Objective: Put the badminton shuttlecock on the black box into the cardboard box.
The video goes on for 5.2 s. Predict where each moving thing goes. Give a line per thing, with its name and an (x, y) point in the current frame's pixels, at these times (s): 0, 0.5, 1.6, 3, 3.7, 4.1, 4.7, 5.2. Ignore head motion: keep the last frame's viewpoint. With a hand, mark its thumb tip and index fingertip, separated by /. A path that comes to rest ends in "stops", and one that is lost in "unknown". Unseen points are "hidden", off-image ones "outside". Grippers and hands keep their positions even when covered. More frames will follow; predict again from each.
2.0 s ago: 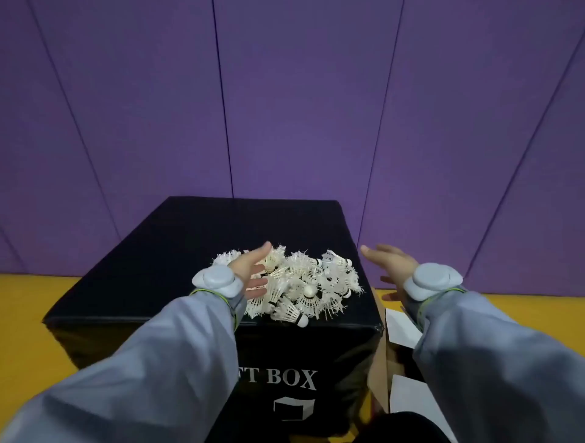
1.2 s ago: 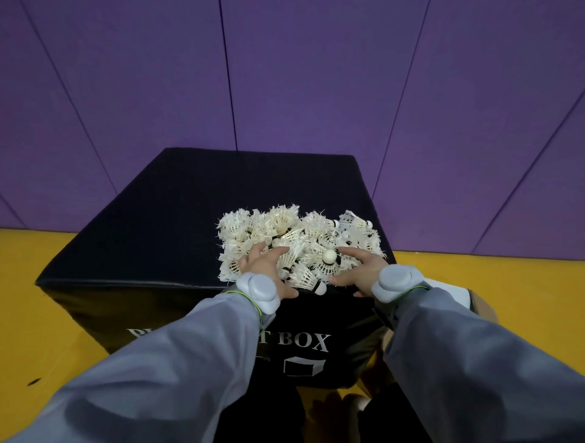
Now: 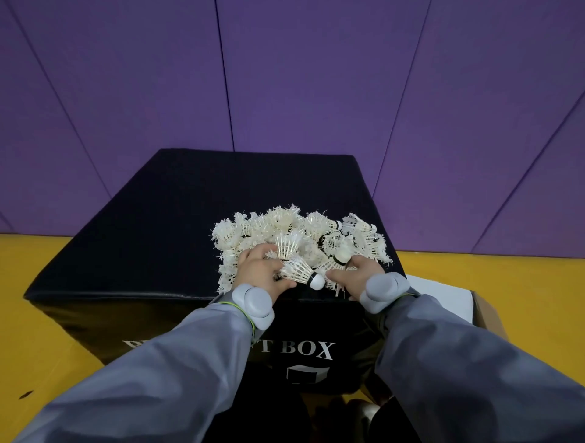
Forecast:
bunch of white shuttlecocks: (293, 259) (294, 255) (441, 240) hidden hidden hidden hidden hidden
bunch of white shuttlecocks: (336, 256) (335, 262) (485, 259) (486, 321) hidden hidden hidden hidden
bunch of white shuttlecocks: (228, 270) (228, 270) (228, 270) (228, 270) (228, 270) (228, 270) (228, 270) (244, 271)
white shuttlecock: hidden hidden (306, 259) (306, 259) (306, 259) (306, 259) (306, 259) (290, 257)
left hand: (294, 282)/(277, 282) (295, 278)/(280, 272) (439, 265)/(421, 256) (473, 318)/(465, 289) (471, 296)/(458, 258) (384, 285)/(369, 244) (253, 292)/(231, 240) (253, 272)/(242, 242)
right hand: (328, 271)/(343, 265) (321, 273)/(337, 272) (474, 262)/(475, 261) (506, 320)/(516, 319) (507, 294)/(508, 294) (421, 293)/(428, 280) (295, 284)/(313, 254) (268, 265)/(277, 245)

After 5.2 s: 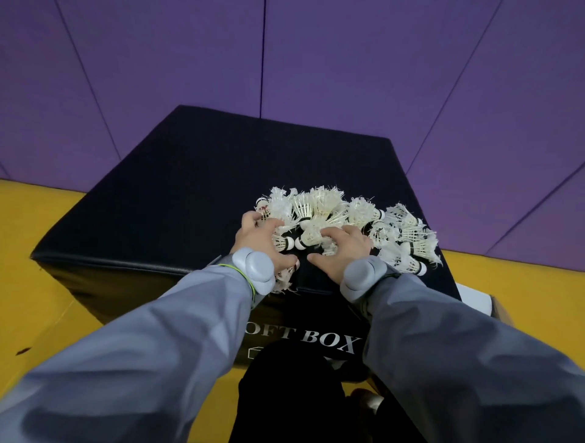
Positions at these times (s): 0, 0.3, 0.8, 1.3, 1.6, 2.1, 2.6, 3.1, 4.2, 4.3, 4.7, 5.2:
bunch of white shuttlecocks: (281, 254) (280, 249) (292, 240) (346, 227) (447, 250) (532, 310) (487, 326) (483, 326) hidden hidden hidden hidden
white shuttlecock: (331, 245) (321, 242) (337, 241) (389, 232) (499, 257) (572, 333) (521, 350) (493, 346) hidden hidden hidden hidden
left hand: (294, 257)/(281, 222) (302, 262)/(283, 230) (297, 261)/(293, 232) (371, 251)/(359, 212) (469, 276)/(456, 235) (553, 336)/(538, 302) (502, 339)/(488, 318) (495, 330)/(480, 309) (463, 291)/(461, 264) (445, 284)/(440, 253) (417, 283)/(401, 226) (408, 269)/(399, 239)
right hand: (310, 251)/(319, 230) (312, 247)/(317, 243) (335, 247)/(339, 242) (399, 242)/(402, 237) (502, 271)/(503, 261) (573, 340)/(568, 336) (523, 356)/(519, 355) (501, 351)/(520, 337) (481, 302)/(513, 268) (465, 296)/(494, 259) (425, 263)/(439, 234) (404, 239)/(416, 237)

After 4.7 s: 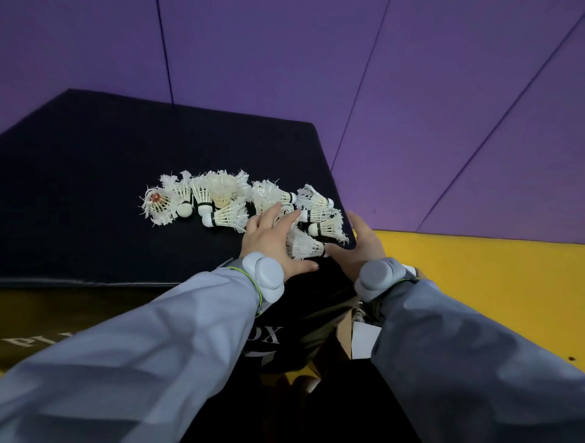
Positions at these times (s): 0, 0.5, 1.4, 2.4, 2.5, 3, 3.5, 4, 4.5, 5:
bunch of white shuttlecocks: (299, 234) (300, 229) (338, 225) (416, 302) (410, 301) (407, 300) hidden hidden hidden hidden
pair of white shuttlecocks: (327, 225) (324, 219) (377, 224) (442, 318) (435, 319) hidden hidden hidden hidden hidden
bunch of white shuttlecocks: (245, 209) (245, 209) (245, 209) (245, 209) (245, 209) (245, 209) (245, 209) (245, 209) (245, 209) (261, 196)
left hand: (317, 262)/(300, 207) (314, 250)/(306, 221) (353, 254)/(335, 225) (423, 318)/(412, 298) (417, 316)/(407, 297) (417, 317)/(407, 278) (433, 296)/(425, 255) (344, 261)/(333, 214) (277, 220)/(251, 187) (269, 203)/(252, 185)
right hand: (326, 242)/(341, 212) (312, 220)/(325, 218) (383, 222)/(385, 222) (451, 317)/(448, 317) (445, 319)/(442, 318) (427, 313)/(441, 307) (444, 289)/(460, 280) (365, 254)/(386, 241) (316, 220)/(340, 197) (288, 203)/(291, 184)

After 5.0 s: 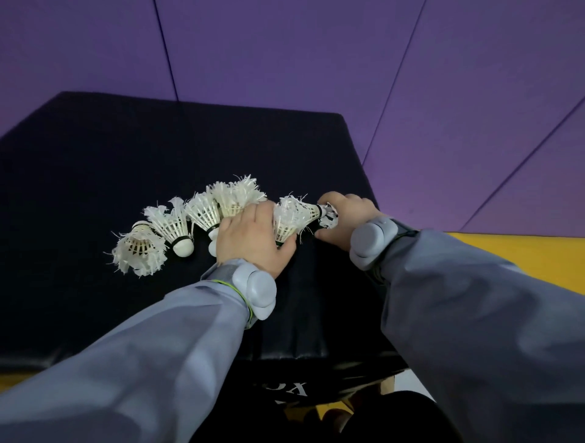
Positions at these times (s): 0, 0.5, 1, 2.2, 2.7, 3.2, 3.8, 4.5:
bunch of white shuttlecocks: (282, 222) (287, 226) (292, 217) (542, 326) (479, 330) hidden hidden hidden
pair of white shuttlecocks: (316, 214) (309, 217) (341, 209) (567, 334) (482, 359) hidden hidden hidden
pair of white shuttlecocks: (154, 239) (154, 239) (154, 239) (154, 239) (154, 239) (154, 239) (154, 239) (169, 221)
left hand: (292, 232)/(270, 208) (291, 240)/(279, 212) (308, 232)/(283, 193) (554, 343)/(532, 307) (494, 340)/(461, 287) (512, 324)/(474, 267) (426, 285)/(385, 210) (185, 227)/(140, 189)
right hand: (317, 228)/(320, 201) (314, 223)/(310, 204) (350, 227)/(358, 215) (573, 354)/(569, 342) (482, 351)/(498, 326) (498, 343)/(531, 309) (435, 289)/(483, 239) (236, 249)/(272, 218)

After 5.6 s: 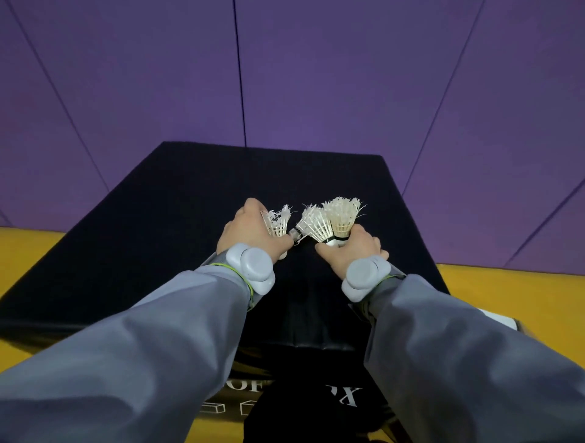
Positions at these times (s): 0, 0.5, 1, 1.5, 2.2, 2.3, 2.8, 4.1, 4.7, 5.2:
pair of white shuttlecocks: (277, 224) (485, 274) outside (580, 377) hidden hidden hidden hidden hidden hidden
pair of white shuttlecocks: (330, 222) (527, 259) outside outside hidden hidden hidden hidden hidden hidden
white shuttlecock: (303, 227) (303, 227) (303, 227) (303, 227) (303, 227) (303, 227) (303, 227) (333, 233) (555, 289) (568, 343)
left hand: (293, 237)/(268, 215) (457, 286)/(434, 250) outside (565, 380)/(530, 321) (564, 347)/(526, 276) (556, 336)/(519, 264) (390, 292)/(354, 239) (324, 248)/(314, 240) (539, 304)/(519, 289) (558, 354)/(535, 340)
right hand: (323, 244)/(346, 240) (508, 285)/(534, 282) outside (583, 395)/outside (565, 362)/outside (559, 351)/outside (425, 307)/(457, 286) (364, 252)/(376, 238) outside outside

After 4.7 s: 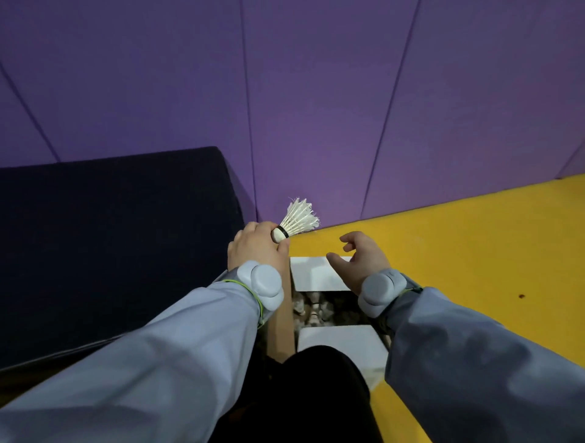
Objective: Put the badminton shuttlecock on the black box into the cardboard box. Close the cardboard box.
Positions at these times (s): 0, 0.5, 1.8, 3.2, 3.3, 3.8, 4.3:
white shuttlecock: (295, 221) (346, 260) hidden hidden hidden hidden hidden
white cardboard box: (329, 315) (329, 315) (329, 315) (339, 312) (338, 311) (331, 315) (341, 309)
left hand: (286, 236)/(277, 229) (338, 270)/(328, 266) (326, 289)/(306, 271) (351, 327)/(340, 313) (352, 333)/(340, 320) (353, 320)/(345, 311) (356, 318)/(347, 309)
right hand: (328, 250)/(340, 237) (368, 283)/(378, 276) (345, 299)/(364, 281) (374, 329)/(383, 326) (381, 334)/(388, 333) (401, 332)/(412, 346) (418, 324)/(428, 331)

